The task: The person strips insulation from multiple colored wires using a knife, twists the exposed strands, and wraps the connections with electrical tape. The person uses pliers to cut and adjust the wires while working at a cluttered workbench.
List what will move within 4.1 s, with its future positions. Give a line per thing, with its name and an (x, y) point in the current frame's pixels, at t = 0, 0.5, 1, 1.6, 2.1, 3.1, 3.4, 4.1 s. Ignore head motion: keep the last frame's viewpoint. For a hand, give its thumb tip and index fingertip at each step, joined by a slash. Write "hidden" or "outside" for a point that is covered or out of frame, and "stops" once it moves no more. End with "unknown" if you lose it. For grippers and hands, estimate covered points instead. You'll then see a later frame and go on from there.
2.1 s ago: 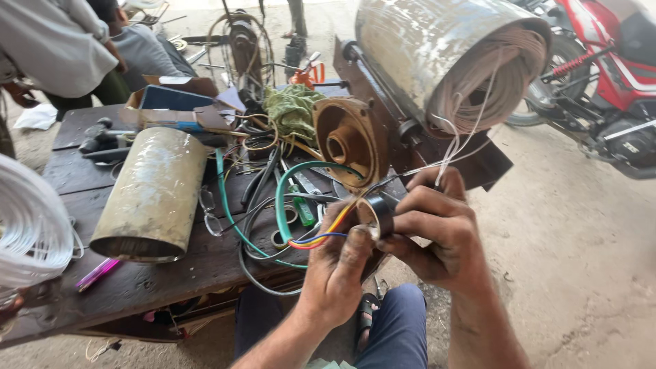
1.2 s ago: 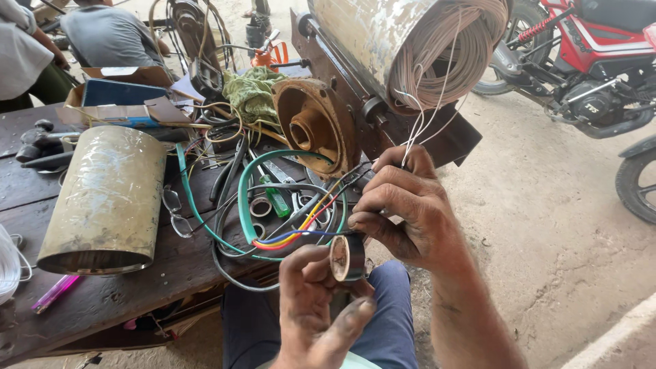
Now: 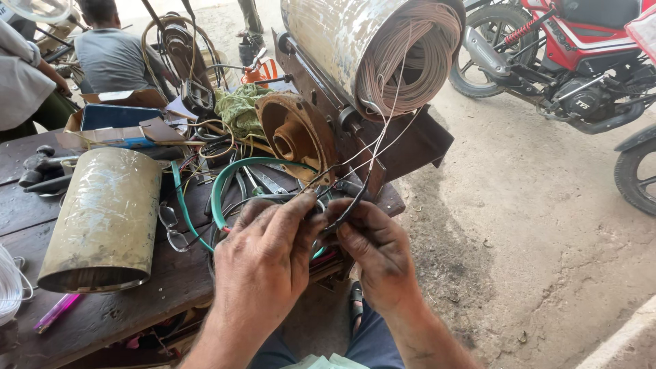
black electrical tape roll: (316, 246) (317, 256) (333, 260) (328, 298) (342, 240) (351, 205) (338, 207) (338, 207)
green cable with colored wires: (222, 227) (227, 227) (226, 219) (226, 218) (197, 205) (223, 202) (224, 227) (224, 227)
left hand: (314, 224)/(307, 196) (308, 242)/(309, 221) (300, 246)/(308, 227) (298, 217)/(300, 216) (277, 216)/(282, 196) (258, 212)/(257, 182) (207, 241)/(204, 239) (228, 239)/(224, 225)
right hand: (347, 226)/(338, 206) (324, 245)/(314, 220) (340, 242)/(321, 236) (356, 257)/(338, 288) (339, 234)/(333, 228) (343, 203)/(346, 192) (326, 231)/(327, 229) (332, 247)/(334, 241)

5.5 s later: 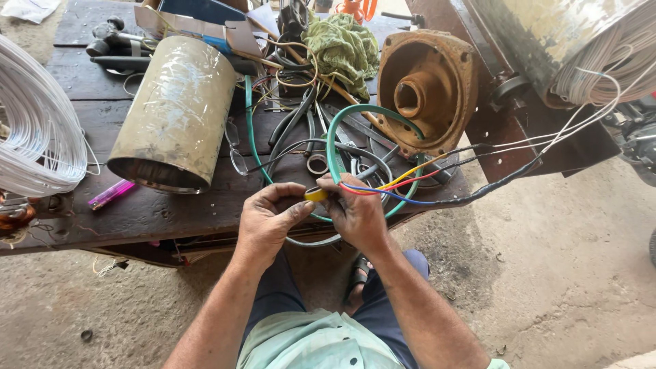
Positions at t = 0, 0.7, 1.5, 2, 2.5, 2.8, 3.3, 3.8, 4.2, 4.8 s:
small yellow tape roll: (316, 194) (323, 204) (316, 174) (296, 188) (315, 181) (315, 180) (318, 181) (317, 184) (310, 171) (320, 178)
large metal scissors: (354, 161) (354, 161) (354, 161) (354, 161) (354, 161) (368, 189) (384, 196) (374, 229) (404, 309) (344, 262)
left hand: (307, 206)/(305, 192) (307, 211)/(306, 189) (292, 225)/(304, 199) (295, 193)/(295, 192) (301, 181)/(299, 186) (300, 177)/(299, 183) (304, 184)/(302, 189) (294, 193)/(297, 198) (291, 175)/(292, 181) (295, 176)/(298, 182)
right hand: (325, 199)/(320, 181) (326, 202)/(325, 189) (318, 173)/(315, 164) (399, 215)/(403, 211) (372, 221)/(375, 194) (372, 233)/(393, 220) (394, 222)/(399, 217) (391, 241)/(375, 253) (432, 350)/(406, 350) (378, 283)/(350, 303)

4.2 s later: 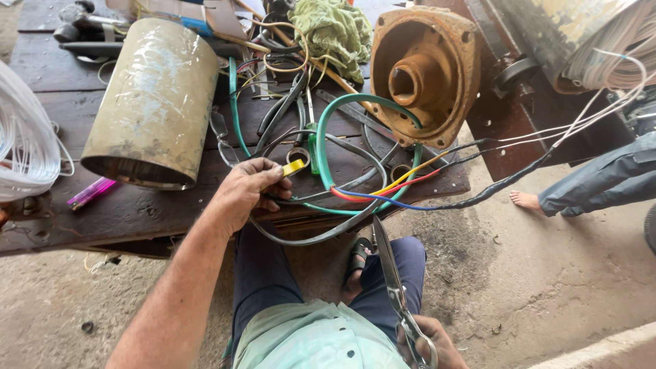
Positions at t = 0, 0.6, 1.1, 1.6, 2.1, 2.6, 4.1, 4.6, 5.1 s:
small yellow tape roll: (295, 166) (307, 174) (306, 177) (315, 187) stops
large metal scissors: (399, 302) (336, 258) (329, 246) (352, 232) (341, 142) (352, 142) stops
short yellow-backed tape strip: hidden hidden hidden (292, 170) (298, 173) (336, 204) (405, 237) (401, 228) (418, 232)
left hand: (279, 167)/(281, 174) (284, 168)/(287, 175) (287, 172)/(289, 178) (284, 167)/(288, 174) (293, 179)/(299, 174) (336, 216)/(337, 204) unknown
right hand: (426, 344)/(401, 341) (371, 280)/(343, 299) (343, 272)/(335, 286) (356, 261)/(344, 268) (339, 159)/(350, 146) (345, 204)/(342, 194) (409, 244)/(414, 237) (406, 230)/(406, 224) (431, 241)/(435, 221)

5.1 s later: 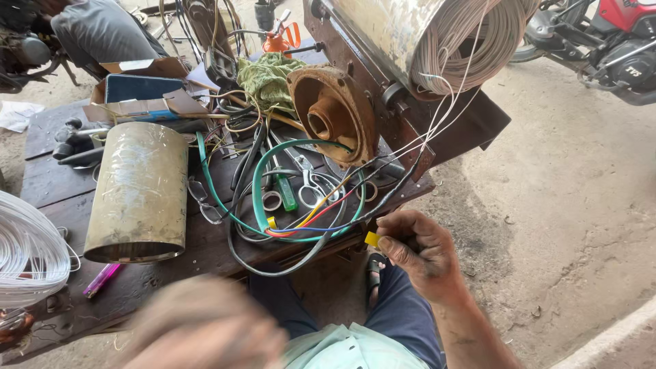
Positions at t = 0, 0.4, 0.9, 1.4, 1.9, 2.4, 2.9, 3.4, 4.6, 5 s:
short yellow-backed tape strip: (372, 239) (364, 253) (365, 251) (371, 243) (366, 250) (367, 253) (366, 249) stops
right hand: (385, 244)/(384, 226) (379, 254)/(376, 239) (375, 255)/(373, 242) (378, 253)/(377, 233) (376, 253)/(381, 230) (377, 248)/(376, 221) (377, 245)/(374, 223) (373, 247)/(372, 224) (374, 242)/(374, 220) (371, 243)/(375, 218)

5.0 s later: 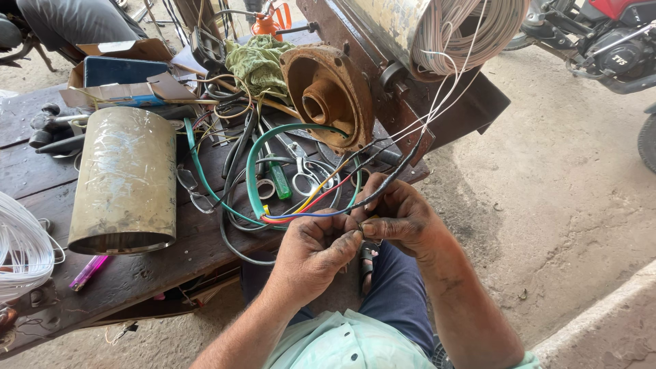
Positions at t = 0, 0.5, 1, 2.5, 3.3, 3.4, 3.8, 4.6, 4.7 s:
left hand: (359, 237)/(362, 234) (357, 237)/(361, 231) (356, 236)/(358, 230) (368, 244)/(350, 224) (360, 243)/(344, 222) (359, 243)/(346, 222) (357, 253)/(346, 229) (352, 238)/(349, 223) (352, 239)/(347, 222)
right hand: (369, 228)/(372, 203) (371, 229)/(379, 205) (369, 226)/(378, 202) (363, 238)/(361, 223) stops

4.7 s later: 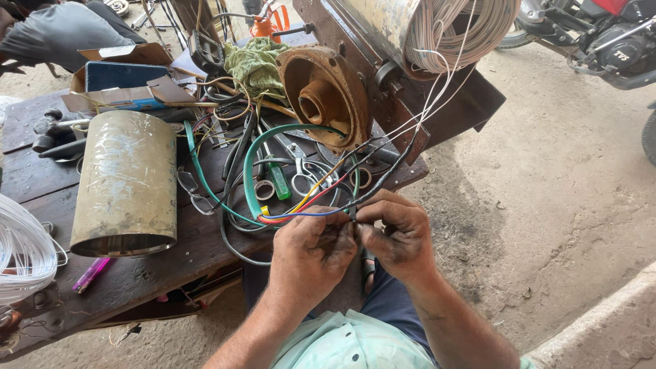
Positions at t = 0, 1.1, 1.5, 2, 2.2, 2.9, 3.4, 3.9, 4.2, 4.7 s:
short yellow-backed tape strip: (354, 219) (356, 214) (356, 216) (363, 215) (366, 217) (364, 228) (358, 258) (355, 256) (352, 247) (356, 235)
left hand: (351, 237)/(345, 220) (352, 237)/(348, 216) (354, 237)/(347, 218) (359, 236)/(355, 218) (363, 235)/(358, 220) (335, 241)/(339, 237) (348, 252)/(348, 251) (347, 278)/(346, 249) (344, 252)/(342, 241) (348, 248)/(348, 240)
right hand: (364, 229)/(358, 223) (365, 228)/(362, 219) (367, 229)/(363, 221) (369, 227)/(367, 217) (373, 229)/(371, 222) (411, 210)/(410, 213) (416, 239)/(404, 212) (368, 273)/(343, 242) (359, 270)/(345, 234) (360, 245)/(361, 229)

